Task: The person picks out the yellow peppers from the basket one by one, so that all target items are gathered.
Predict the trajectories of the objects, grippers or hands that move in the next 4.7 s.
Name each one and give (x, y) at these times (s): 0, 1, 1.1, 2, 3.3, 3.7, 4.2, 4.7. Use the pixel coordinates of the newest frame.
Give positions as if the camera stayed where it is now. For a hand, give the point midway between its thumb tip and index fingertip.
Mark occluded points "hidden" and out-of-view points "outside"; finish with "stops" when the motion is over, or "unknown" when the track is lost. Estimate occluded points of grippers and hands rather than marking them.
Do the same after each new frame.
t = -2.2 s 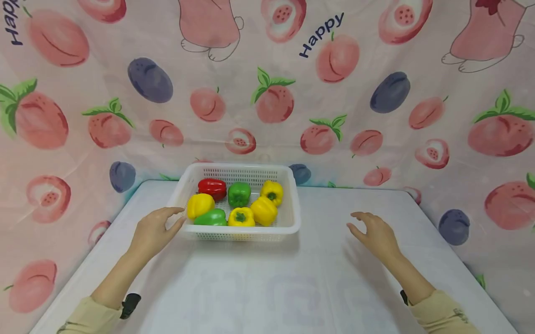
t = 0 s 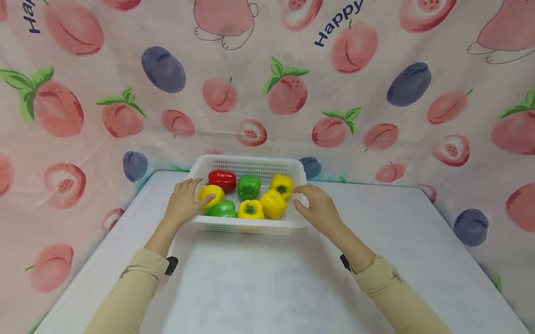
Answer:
right hand: (294, 197) (256, 204) (254, 205) (247, 210) (248, 211) (248, 210) (247, 208) (247, 203)

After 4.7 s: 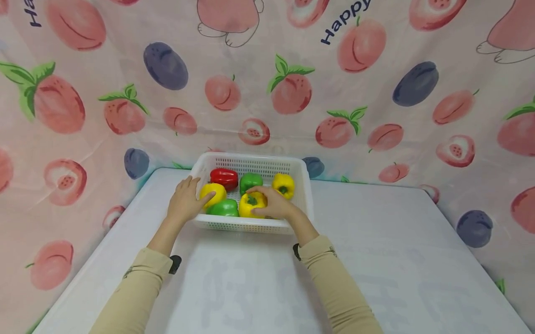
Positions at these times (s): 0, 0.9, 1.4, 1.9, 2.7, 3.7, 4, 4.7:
yellow bell pepper: (253, 205) (254, 195) (255, 193) (257, 188) (270, 189) (291, 191) (298, 195) (318, 198)
right hand: (250, 203) (256, 194) (257, 193) (259, 187) (272, 182) (295, 183) (300, 186) (319, 189)

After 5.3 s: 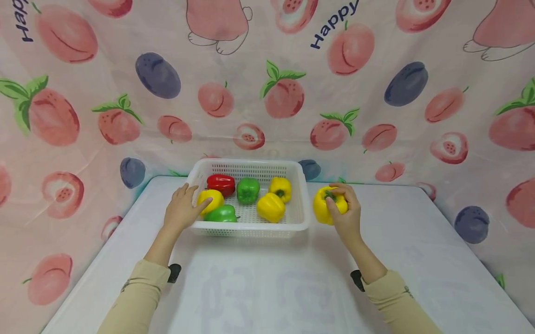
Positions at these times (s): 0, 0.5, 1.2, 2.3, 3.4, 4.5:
yellow bell pepper: (329, 205) (333, 210) (334, 208) (324, 204) (320, 204) (320, 197)
right hand: (329, 197) (331, 199) (331, 195) (321, 191) (315, 191) (322, 189)

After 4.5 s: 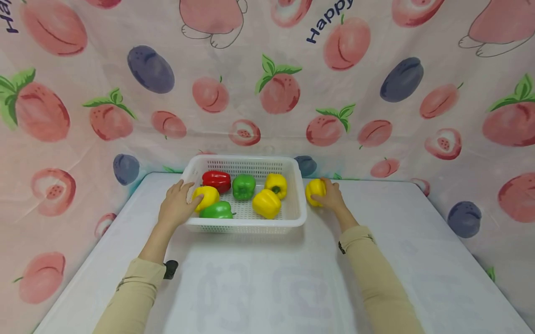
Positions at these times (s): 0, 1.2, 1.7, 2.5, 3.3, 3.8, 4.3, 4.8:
right hand: (318, 186) (317, 185) (318, 184) (322, 178) (309, 176) (299, 180) (283, 187) (269, 195)

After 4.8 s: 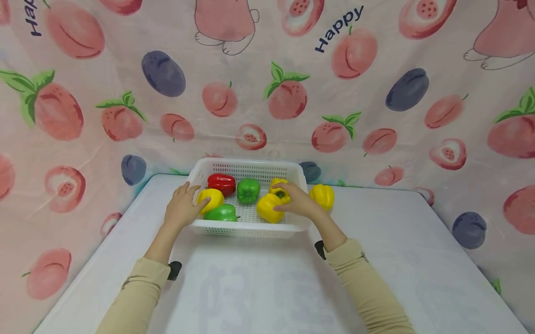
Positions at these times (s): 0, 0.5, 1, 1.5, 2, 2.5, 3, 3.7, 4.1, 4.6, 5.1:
yellow bell pepper: (270, 209) (270, 209) (270, 209) (270, 209) (269, 208) (269, 209) (267, 206) (266, 199) (267, 193) (267, 189) (271, 187)
right hand: (274, 198) (268, 195) (264, 194) (264, 201) (263, 206) (263, 205) (262, 201) (263, 193) (265, 187) (266, 183) (269, 181)

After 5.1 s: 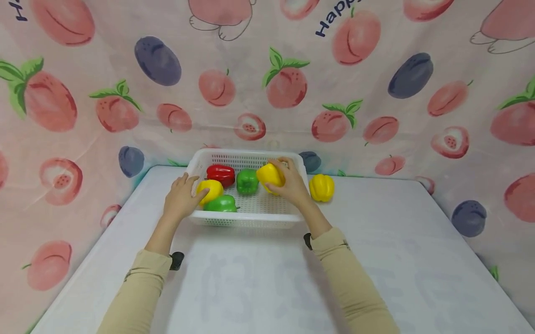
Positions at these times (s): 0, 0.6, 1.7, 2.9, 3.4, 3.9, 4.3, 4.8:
yellow bell pepper: (270, 178) (280, 181) (311, 184) (345, 189) stops
right hand: (269, 172) (277, 176) (310, 181) (344, 185) stops

